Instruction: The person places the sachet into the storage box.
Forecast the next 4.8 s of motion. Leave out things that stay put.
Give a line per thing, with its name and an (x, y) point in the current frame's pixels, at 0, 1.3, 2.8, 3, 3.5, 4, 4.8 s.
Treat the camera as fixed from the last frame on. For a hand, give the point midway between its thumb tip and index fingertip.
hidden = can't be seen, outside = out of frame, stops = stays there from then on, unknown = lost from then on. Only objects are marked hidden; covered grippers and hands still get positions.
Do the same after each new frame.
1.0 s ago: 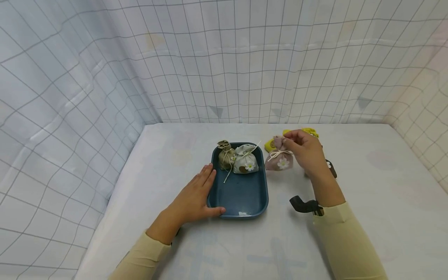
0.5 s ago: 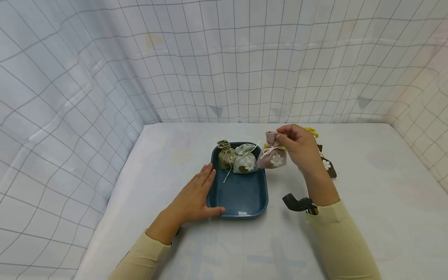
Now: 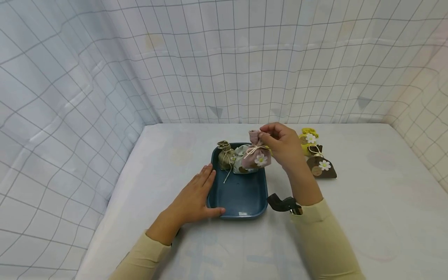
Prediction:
pink sachet with white flower: (256, 156) (228, 167) (228, 175) stops
right hand: (252, 133) (219, 147) (250, 140) (273, 138) (312, 138) (321, 138) (312, 145)

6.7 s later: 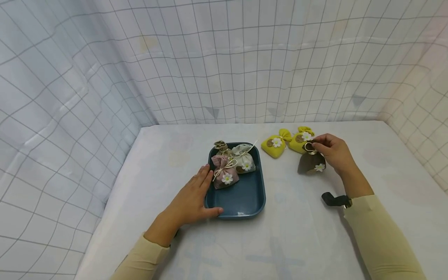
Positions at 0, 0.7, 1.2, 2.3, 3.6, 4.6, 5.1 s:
dark brown sachet with white flower: (312, 161) (302, 153) (292, 150) (269, 151) (240, 171) (242, 179) (243, 179)
right hand: (306, 143) (301, 135) (291, 131) (267, 129) (232, 150) (235, 161) (237, 156)

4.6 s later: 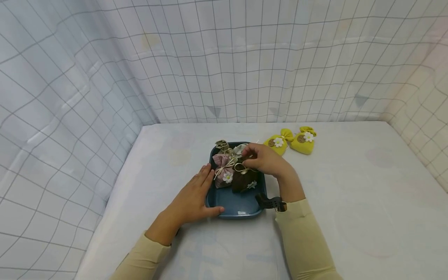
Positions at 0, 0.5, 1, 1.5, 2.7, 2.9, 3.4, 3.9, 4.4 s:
right hand: (236, 160) (238, 155) (263, 141) (290, 136) (313, 126) (310, 128) (305, 132) stops

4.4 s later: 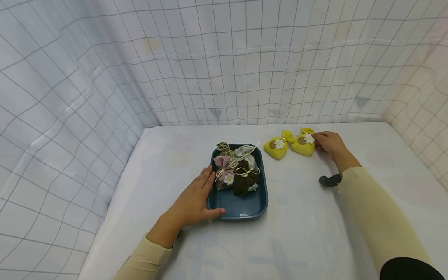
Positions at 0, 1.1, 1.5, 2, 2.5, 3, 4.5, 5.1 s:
yellow sachet with white flower: (303, 145) (303, 145) (302, 145) (303, 145) (305, 143) (298, 143) (258, 165) (245, 178)
right hand: (306, 135) (303, 130) (304, 131) (303, 131) (305, 130) (296, 129) (256, 148) (242, 160)

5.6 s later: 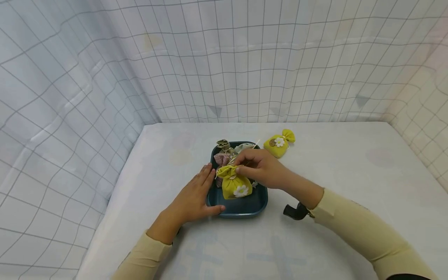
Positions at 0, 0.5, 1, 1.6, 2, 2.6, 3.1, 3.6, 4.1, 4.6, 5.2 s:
yellow sachet with white flower: (237, 185) (231, 191) (229, 194) stops
right hand: (229, 170) (223, 177) (219, 179) (218, 185) (219, 183) (243, 153) (275, 137) (292, 135) (290, 137) (287, 136) (283, 135)

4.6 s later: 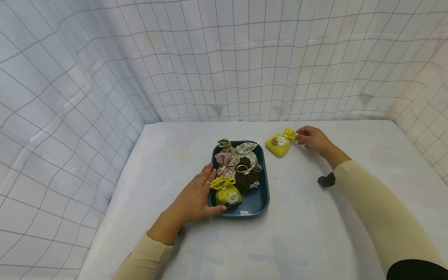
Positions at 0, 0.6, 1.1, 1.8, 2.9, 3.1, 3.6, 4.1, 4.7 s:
right hand: (289, 135) (285, 134) (282, 130) (269, 130) (264, 136) stops

